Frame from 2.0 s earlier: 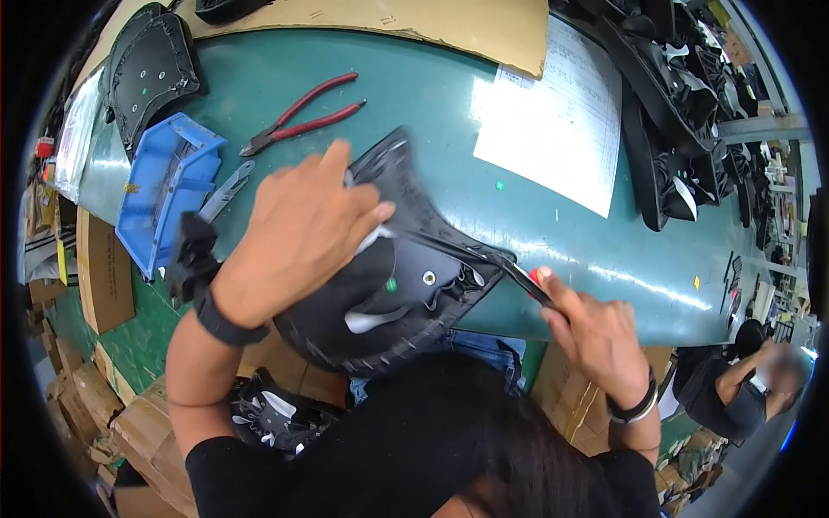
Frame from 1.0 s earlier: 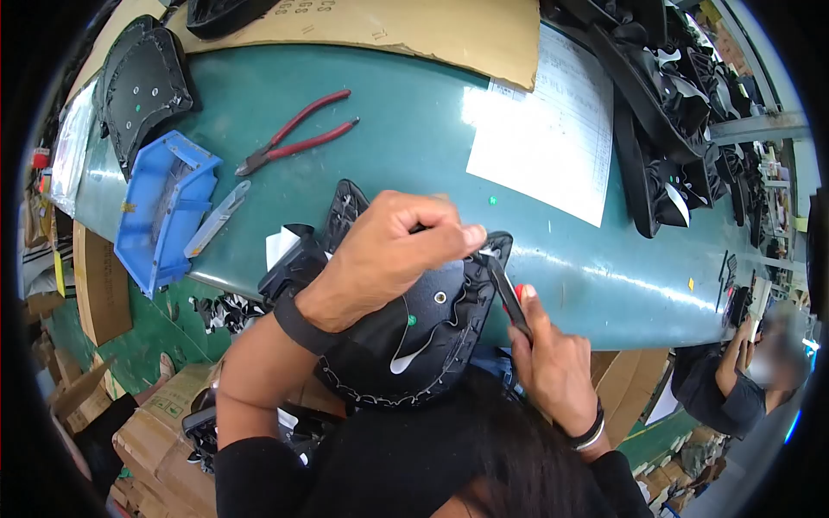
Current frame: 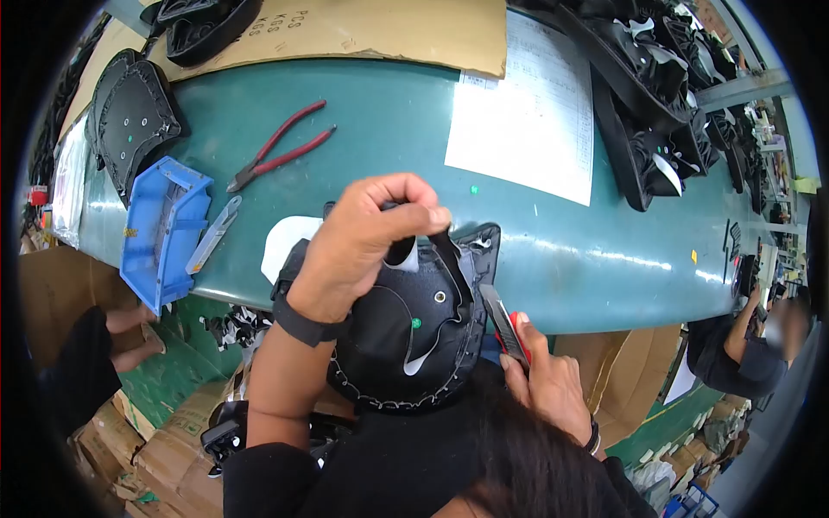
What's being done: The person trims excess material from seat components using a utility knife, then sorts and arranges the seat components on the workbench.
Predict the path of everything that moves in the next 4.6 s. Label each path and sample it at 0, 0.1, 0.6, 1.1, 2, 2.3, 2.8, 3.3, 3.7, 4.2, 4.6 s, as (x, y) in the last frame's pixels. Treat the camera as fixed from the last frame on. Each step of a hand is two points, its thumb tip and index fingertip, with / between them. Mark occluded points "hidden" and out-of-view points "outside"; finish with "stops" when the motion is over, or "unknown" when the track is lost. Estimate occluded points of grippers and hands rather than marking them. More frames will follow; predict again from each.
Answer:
red utility knife: (508, 330) (514, 325) (513, 316) (522, 241) (484, 236) (491, 226) (523, 219) (524, 211) (548, 241) (491, 199) (545, 289)
black padded seat component: (412, 321) (413, 325) (404, 329) (397, 322) (391, 330) (401, 316) (93, 82) (120, 59) stops
black padded seat component: hidden hidden hidden hidden hidden outside outside (176, 2) (425, 253) (437, 265) (429, 268)
black and white fabric strip: (376, 259) (374, 261) (291, 314) (317, 311) (257, 335) hidden hidden hidden hidden hidden hidden
left hand: (448, 214)/(430, 220) (456, 273)/(438, 268) (257, 271)/(261, 250) (313, 353)/(318, 358) (245, 341)/(238, 339) (369, 354)/(375, 321) outside/(201, 23) (102, 61)/(95, 50) (408, 165)/(400, 155) (454, 255)/(464, 233) (454, 247)/(452, 239)
right hand: (505, 360)/(522, 309) (516, 353)/(534, 304) (513, 345)/(527, 300) (509, 261)/(517, 245) (463, 268)/(482, 237) (472, 258)/(488, 224) (514, 239)/(513, 230) (516, 223)/(512, 217) (540, 264)/(542, 244) (527, 231)/(496, 180) (561, 327)/(545, 282)

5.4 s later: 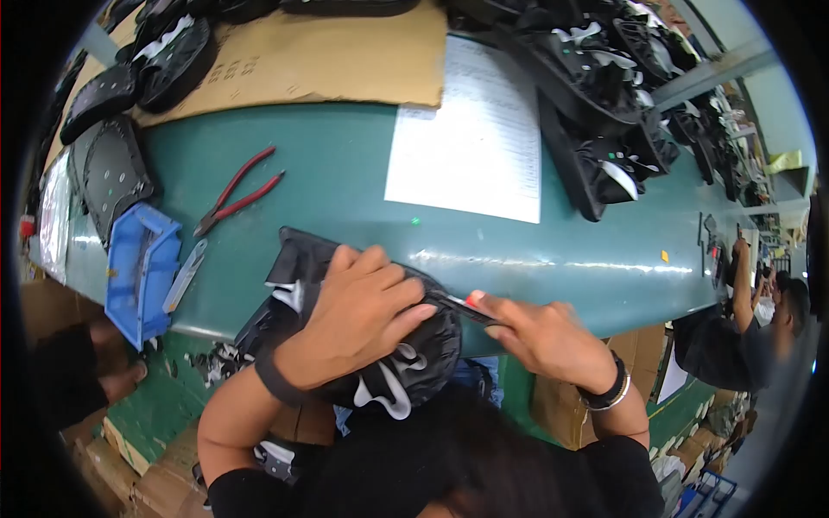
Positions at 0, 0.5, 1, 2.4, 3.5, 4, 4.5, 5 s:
red utility knife: (469, 308) (481, 356) (468, 339) (454, 322) (462, 316) (451, 301) (436, 314) (455, 284)
black padded seat component: (363, 324) (358, 329) (343, 332) (316, 324) (322, 313) (322, 306) (320, 313) (318, 302)
black and white fabric strip: hidden (361, 292) (356, 283) (271, 281) (391, 300) (379, 319) (351, 296) (350, 281)
left hand: (426, 315)/(403, 306) (348, 231)/(339, 253) (365, 239)/(338, 260) (283, 232)/(253, 262) (418, 294)/(389, 301) (406, 292)/(379, 284) (380, 224)/(350, 255) (345, 251)/(339, 248)
right hand: (493, 334)/(472, 291) (482, 383)/(485, 333) (474, 365)/(468, 316) (459, 344)/(449, 298) (476, 348)/(465, 302) (463, 325)/(458, 282) (434, 337)/(435, 298) (451, 307)/(456, 263)

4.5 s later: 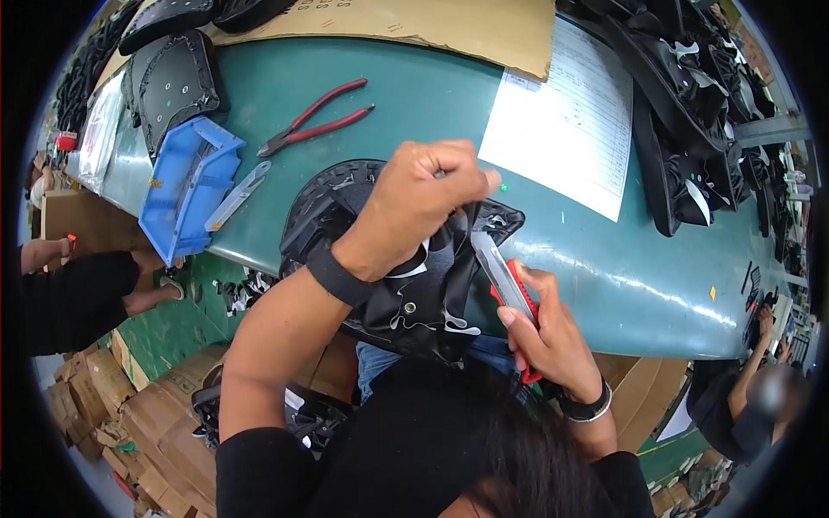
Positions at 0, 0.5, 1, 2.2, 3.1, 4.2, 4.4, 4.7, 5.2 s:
red utility knife: (509, 287) (536, 261) (488, 223) (501, 303) (512, 271) (548, 218) (560, 228) (559, 209) (590, 208)
black padded seat component: (395, 259) (396, 252) (388, 253) (374, 273) (416, 293) (207, 2) outside stops
black padded seat component: outside outside outside outside outside outside outside outside (412, 166)
black and white fabric strip: (440, 246) (435, 231) (438, 244) (436, 306) (358, 246) hidden hidden hidden hidden
left hand: (490, 175)/(449, 201) (436, 198)/(431, 194) (447, 207)/(427, 214) (453, 311)/(426, 303) (349, 88)/(361, 172) (141, 70)/(186, 48) outside outside (319, 165)/(319, 149)
right hand: (503, 312)/(510, 271) (528, 284)/(541, 240) (495, 251)/(501, 204) (546, 328)/(512, 288) (515, 308)/(523, 256) (532, 231)/(527, 208) (550, 234)/(541, 226) (552, 214)/(542, 210) (575, 216)/(573, 197)

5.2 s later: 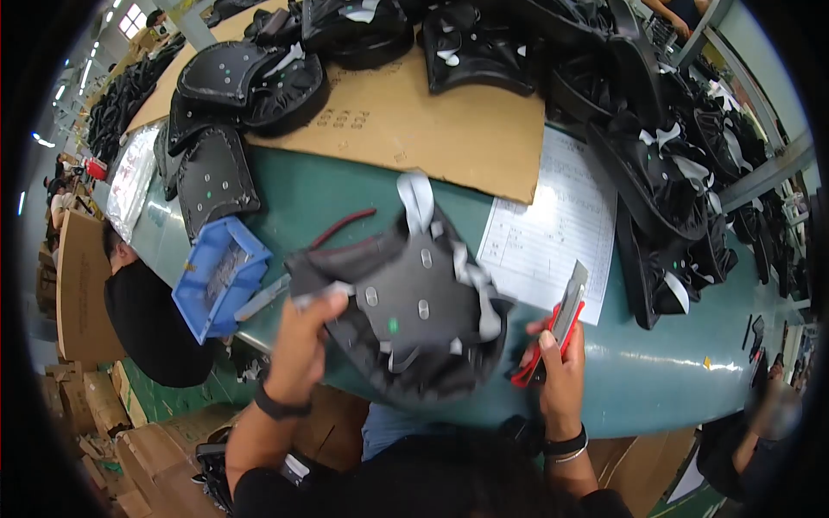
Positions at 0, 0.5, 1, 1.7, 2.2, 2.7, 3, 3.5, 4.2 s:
red utility knife: (561, 324) (538, 348) (508, 355) (529, 404) (524, 447) (519, 385) (515, 409) (497, 410) (496, 396)
black padded seat component: (408, 300) (450, 384) (444, 381) (440, 389) (429, 399) (414, 390) (408, 390) (386, 392) (367, 372)
black and white fabric strip: hidden hidden hidden hidden (474, 375) (466, 362) (454, 362) (424, 348) (394, 332)
left hand: (336, 296)/(336, 277) (478, 397)/(494, 368) (467, 387)/(468, 379) (485, 395)/(480, 388) (483, 337)/(445, 350) (481, 339)/(457, 340) (474, 341)/(458, 338) (452, 306)/(427, 320) (426, 293)/(412, 304)
right hand: (545, 334)/(548, 314) (535, 369)/(539, 344) (526, 374)/(484, 342) (541, 426)/(533, 388) (517, 468)/(532, 430) (520, 413)/(526, 369) (515, 429)/(524, 390) (497, 432)/(510, 393) (499, 413)/(506, 374)

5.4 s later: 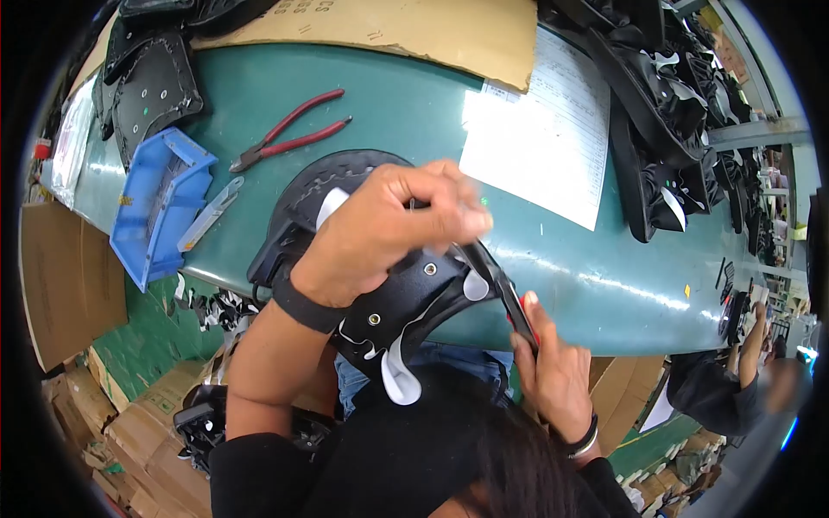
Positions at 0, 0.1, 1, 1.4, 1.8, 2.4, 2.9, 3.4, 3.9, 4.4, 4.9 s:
red utility knife: (517, 315) (519, 282) (499, 268) (481, 315) (478, 354) (503, 282) (505, 268) (509, 321) (518, 272) hidden (628, 236)
black padded seat component: (389, 265) (381, 264) (385, 262) (383, 266) (382, 257) (364, 281) (383, 291) (411, 305) (400, 310) hidden (97, 104)
black padded seat component: (233, 13) (233, 13) (233, 13) (233, 13) (233, 13) (233, 13) (233, 13) (233, 13) (233, 13) (233, 13) outside
black and white fabric strip: (434, 240) (446, 233) (456, 241) (427, 246) (399, 267) (375, 271) (353, 296) (222, 244) hidden hidden hidden
left hand: (470, 207)/(422, 233) (488, 217)/(441, 246) (517, 195)/(505, 214) (497, 217)/(475, 201) (438, 270)/(396, 261) (410, 288)/(379, 260) (402, 228)/(378, 200) (120, 180)/(146, 194) (353, 347)/(350, 322) (190, 2)/(206, 33) outside/(244, 6)
right hand: (518, 340)/(532, 292) (525, 315)/(533, 265) (495, 292)/(505, 255) (491, 340)/(483, 294) (478, 378)/(477, 332) (526, 306)/(508, 259) (516, 300)/(519, 246) (505, 350)/(527, 302) (500, 294)/(510, 257) outside (651, 238)/(602, 222)

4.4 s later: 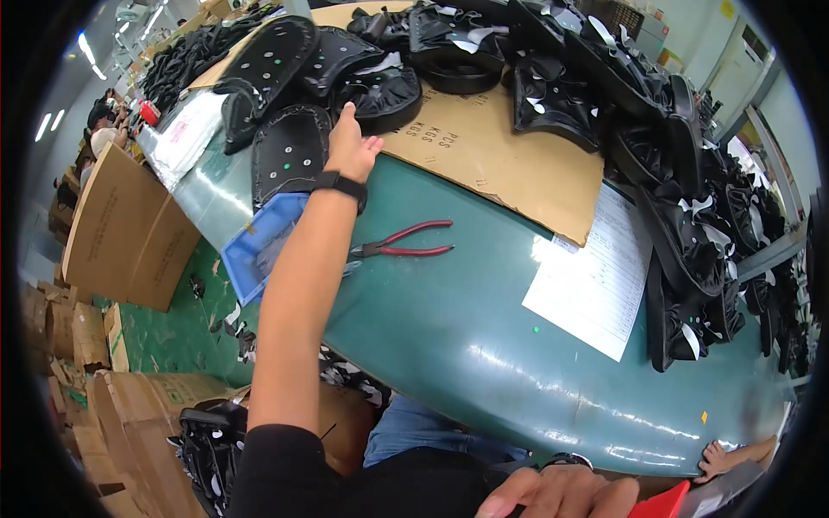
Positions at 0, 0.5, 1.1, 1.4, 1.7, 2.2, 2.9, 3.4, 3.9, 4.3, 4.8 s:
red utility knife: (674, 500) (614, 348) (571, 363) (570, 372) (567, 384) (567, 437) (546, 417) (550, 377) (552, 396) (535, 413) (543, 338)
black padded seat component: (268, 62) (238, 129) stops
black padded seat component: (380, 97) (414, 117) (487, 381) (490, 375) (489, 375) (491, 382) (490, 386) (473, 371) (462, 369) (473, 371) (455, 358)
left hand: (349, 97)/(350, 126) (398, 116)/(394, 127) (473, 477)/(482, 467) (518, 402)/(532, 385) (517, 391)/(528, 379) (530, 393)/(547, 381) (518, 390)/(496, 380) (522, 372)/(516, 358) (524, 377)/(508, 351) (532, 330)/(506, 338) (520, 314)/(501, 313)
right hand: outside (627, 348)/(601, 340) (557, 386)/(572, 364) (574, 388)/(583, 354) (572, 410)/(562, 368) (567, 462)/(578, 428) (549, 447)/(558, 409) (566, 411)/(566, 374) (555, 418)/(561, 381) (530, 430)/(549, 396) (550, 361)/(549, 323)

